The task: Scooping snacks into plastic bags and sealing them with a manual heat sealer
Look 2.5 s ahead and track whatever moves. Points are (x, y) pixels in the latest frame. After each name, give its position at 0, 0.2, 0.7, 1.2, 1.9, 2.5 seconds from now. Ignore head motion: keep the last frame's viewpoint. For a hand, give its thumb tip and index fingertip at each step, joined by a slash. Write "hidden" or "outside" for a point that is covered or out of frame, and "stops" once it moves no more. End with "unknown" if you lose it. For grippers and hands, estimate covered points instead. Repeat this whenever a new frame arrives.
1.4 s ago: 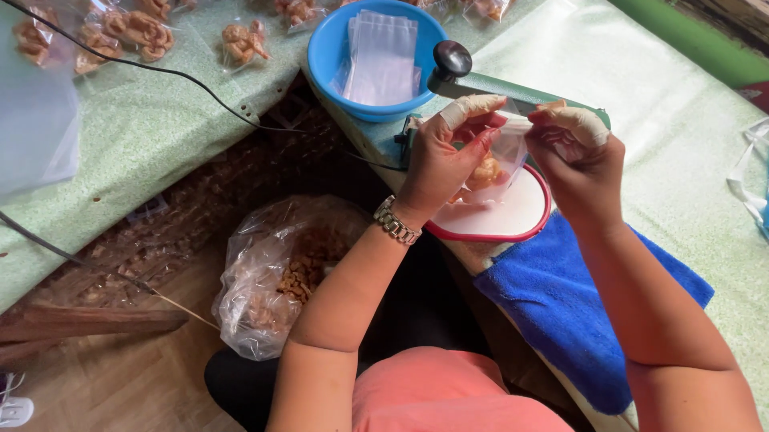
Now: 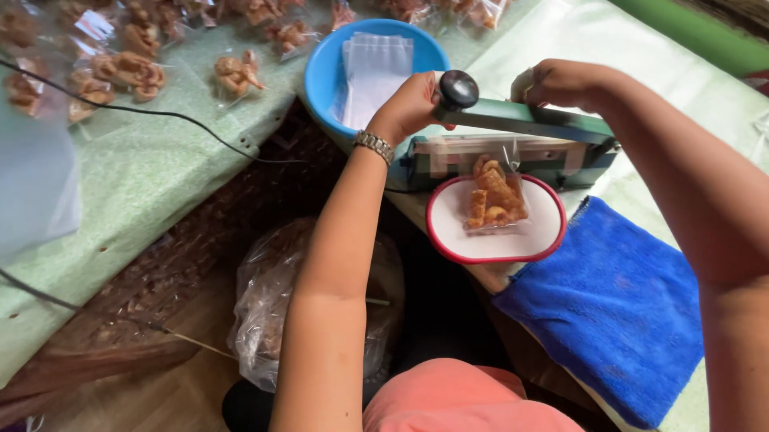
green heat sealer lever with black knob: (523, 118) (508, 125) (502, 128) (501, 127) (481, 108) (481, 108)
left hand: (459, 117)/(463, 109) (464, 111)/(469, 116) (454, 120)/(468, 112) (470, 101)/(462, 94) (486, 52)/(475, 83) (483, 43)/(474, 87)
right hand: (530, 105)/(518, 113) (529, 114)/(520, 125) (517, 113)/(522, 119) (512, 106)/(528, 119) (512, 111)/(530, 125) (510, 108)/(532, 123)

